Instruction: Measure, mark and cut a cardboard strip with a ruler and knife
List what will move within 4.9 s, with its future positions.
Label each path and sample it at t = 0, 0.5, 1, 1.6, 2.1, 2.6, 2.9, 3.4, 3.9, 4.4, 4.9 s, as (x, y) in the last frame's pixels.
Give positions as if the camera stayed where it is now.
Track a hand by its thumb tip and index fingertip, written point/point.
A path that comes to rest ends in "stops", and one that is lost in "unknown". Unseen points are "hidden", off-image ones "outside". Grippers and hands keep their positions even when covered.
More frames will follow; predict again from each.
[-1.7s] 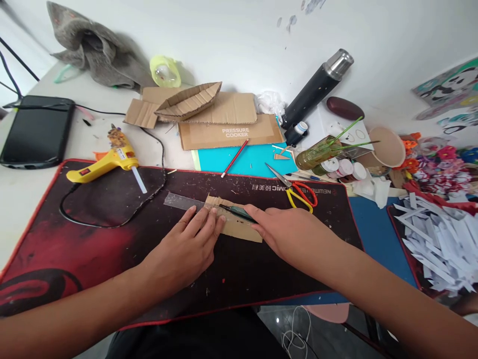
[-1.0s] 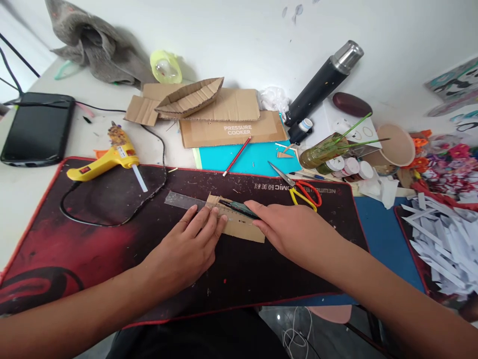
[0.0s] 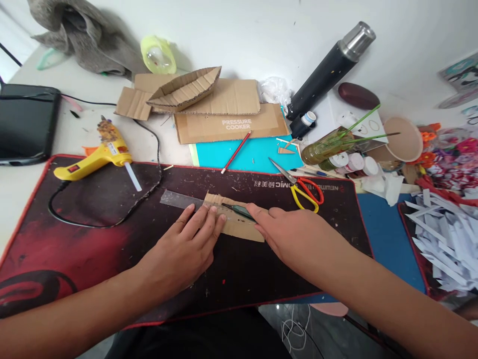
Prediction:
right hand: (267, 229)/(248, 205) (267, 223)/(242, 201) (264, 225)/(248, 203) (263, 222)/(242, 201) (276, 226)/(242, 201) (268, 223)/(245, 202) (268, 221)/(245, 199) (268, 223)/(243, 200) (275, 224)/(242, 201) (281, 225)/(249, 203) (274, 227)/(244, 203)

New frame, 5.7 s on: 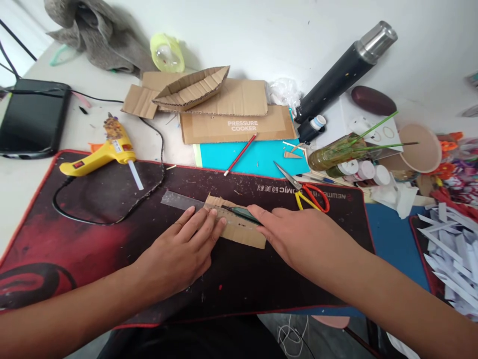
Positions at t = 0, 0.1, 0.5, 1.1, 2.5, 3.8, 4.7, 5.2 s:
right hand: (262, 226)/(248, 207) (259, 227)/(246, 206) (266, 228)/(245, 206) (272, 230)/(249, 207) (268, 225)/(254, 209) (272, 231)/(249, 206) (262, 225)/(253, 209) (262, 226)/(251, 208)

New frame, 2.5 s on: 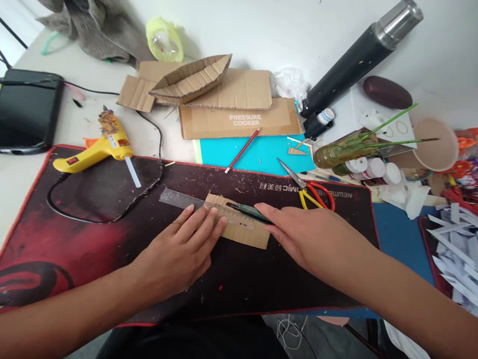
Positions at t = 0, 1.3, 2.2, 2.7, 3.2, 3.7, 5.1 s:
dark green utility knife: (250, 211) (244, 211) (248, 211) (247, 212) (245, 211) (241, 211) (237, 210)
right hand: (271, 226)/(256, 208) (275, 232)/(251, 205) (265, 226)/(256, 208) (265, 227)/(253, 207) (270, 228)/(250, 204) (266, 225)/(249, 204) (265, 224)/(244, 202)

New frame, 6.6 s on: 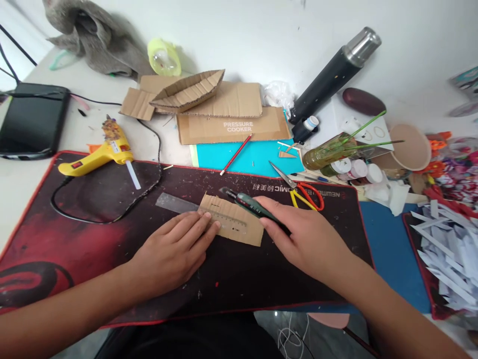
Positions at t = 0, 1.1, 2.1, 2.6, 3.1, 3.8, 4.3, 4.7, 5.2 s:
small rectangular cardboard piece: (232, 219) (225, 182) (229, 186) (223, 195) (204, 207) (217, 210) (204, 197) stops
clear plastic ruler: (200, 211) (195, 204) (191, 265) (191, 265) (191, 265) (230, 221) (230, 223) (226, 224) (226, 217)
dark green utility knife: (253, 206) (275, 203) (257, 185) (250, 189) (220, 199) (261, 180) (259, 181) stops
left hand: (208, 245)/(219, 226) (206, 183)/(204, 180) (229, 210)/(217, 210) (220, 209)/(208, 220) (207, 227)/(188, 230) (218, 205)/(226, 195) (213, 231)/(224, 219) (211, 238)/(221, 224) (209, 237)/(223, 223)
right hand: (263, 217)/(251, 198) (270, 217)/(271, 199) (251, 200)/(249, 183) (241, 204)/(242, 184) (225, 213)/(218, 191) (256, 195)/(258, 177) (255, 196)/(256, 179) stops

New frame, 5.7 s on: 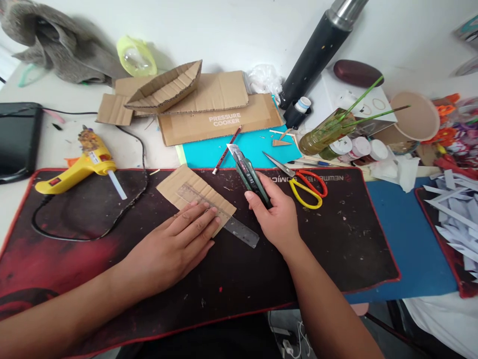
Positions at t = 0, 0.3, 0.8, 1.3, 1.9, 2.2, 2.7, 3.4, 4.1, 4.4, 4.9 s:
clear plastic ruler: (218, 214) (218, 214) (220, 214) (219, 214) (218, 215) (218, 216) (213, 218) (213, 218) (210, 218) stops
dark green utility knife: (249, 176) (250, 176) (250, 176) (249, 175) (249, 176) (249, 176) (247, 202) (251, 211) (247, 220) (244, 219) (238, 218)
left hand: (205, 241)/(223, 222) (206, 241)/(223, 222) (205, 241)/(226, 221) (207, 241)/(222, 221) (204, 237)/(220, 223) (204, 237)/(222, 222) (202, 239)/(221, 224) (200, 238)/(221, 225) stops
right hand: (248, 192)/(246, 173) (247, 192)/(246, 173) (247, 192)/(246, 174) (247, 192)/(246, 173) (248, 192)/(246, 174) (248, 192)/(246, 174) (249, 214)/(242, 195) (253, 225)/(245, 204) (255, 236)/(246, 211) (252, 236)/(245, 212) (251, 240)/(244, 215)

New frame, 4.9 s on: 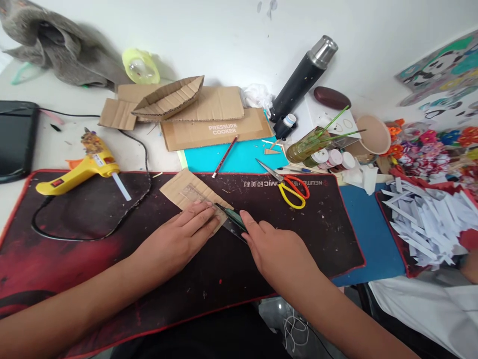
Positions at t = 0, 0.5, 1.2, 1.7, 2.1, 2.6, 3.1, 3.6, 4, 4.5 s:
right hand: (247, 236)/(240, 215) (261, 245)/(237, 214) (268, 238)/(240, 210) (256, 235)/(245, 213) (250, 228)/(244, 207) (247, 228)/(242, 208) (264, 239)/(241, 211) stops

